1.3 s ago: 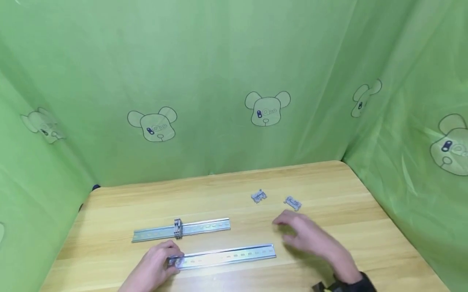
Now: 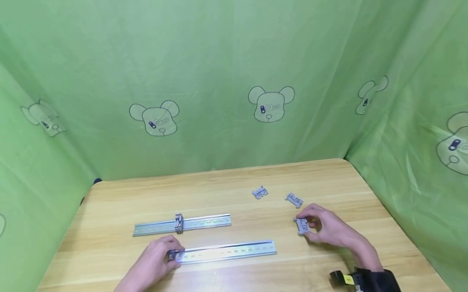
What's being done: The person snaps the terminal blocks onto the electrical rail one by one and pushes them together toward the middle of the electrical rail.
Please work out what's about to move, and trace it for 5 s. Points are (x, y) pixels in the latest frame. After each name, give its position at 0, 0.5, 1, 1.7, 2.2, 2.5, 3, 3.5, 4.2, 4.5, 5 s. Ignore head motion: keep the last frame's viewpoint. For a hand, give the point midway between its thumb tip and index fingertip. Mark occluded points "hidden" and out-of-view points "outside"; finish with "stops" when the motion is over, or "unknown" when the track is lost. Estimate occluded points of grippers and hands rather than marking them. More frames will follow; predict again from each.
gray terminal block: (302, 226) (284, 240) (277, 244) (274, 243) (275, 243) (274, 243) (273, 243) (271, 240) (251, 243) (241, 245) (224, 248)
right hand: (310, 226) (292, 238) (286, 243) (282, 242) (281, 241) (281, 241) (280, 242) (279, 239) (260, 242) (250, 244) (233, 246)

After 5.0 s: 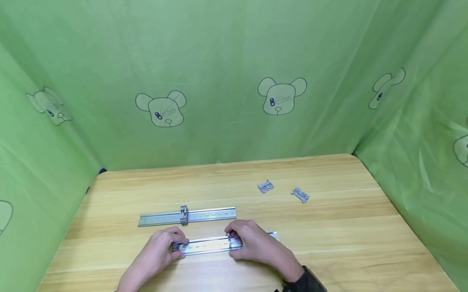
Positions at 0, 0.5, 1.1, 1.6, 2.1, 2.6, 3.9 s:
gray terminal block: (230, 242) (214, 244) stops
gray terminal block: (300, 195) (300, 195) (300, 195) (300, 195) (300, 195) (300, 196) (282, 229)
right hand: (239, 240) (224, 241) (224, 240) (250, 219) (311, 190) (312, 196) (291, 227)

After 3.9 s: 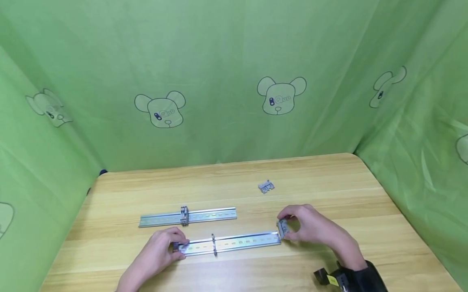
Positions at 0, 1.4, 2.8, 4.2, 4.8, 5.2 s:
gray terminal block: (282, 230) (276, 235) (276, 235) (248, 240) (229, 242) (221, 244)
right hand: (291, 227) (282, 234) (286, 236) (257, 238) (239, 240) (231, 240)

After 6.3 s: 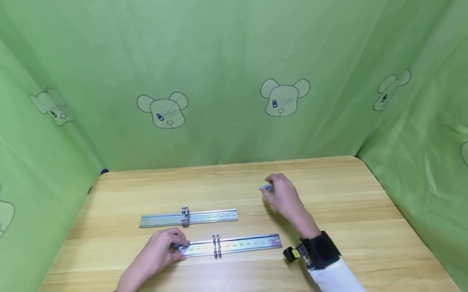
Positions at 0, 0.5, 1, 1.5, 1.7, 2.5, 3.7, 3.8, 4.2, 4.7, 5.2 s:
gray terminal block: (267, 188) (267, 189) (271, 200) (281, 229) (282, 234) (279, 238) (281, 240) (280, 239) (276, 238) (258, 240) (242, 242)
right hand: (274, 186) (278, 189) (282, 200) (292, 227) (292, 231) (287, 234) (290, 238) (289, 238) (284, 239) (268, 240) (252, 239)

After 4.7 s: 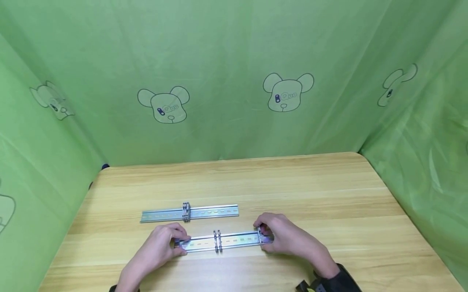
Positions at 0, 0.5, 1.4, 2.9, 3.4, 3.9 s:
gray terminal block: (260, 236) (244, 238) (225, 240) (229, 238) (226, 242) hidden
right hand: (269, 236) (253, 235) (234, 237) (235, 238) (270, 240) unknown

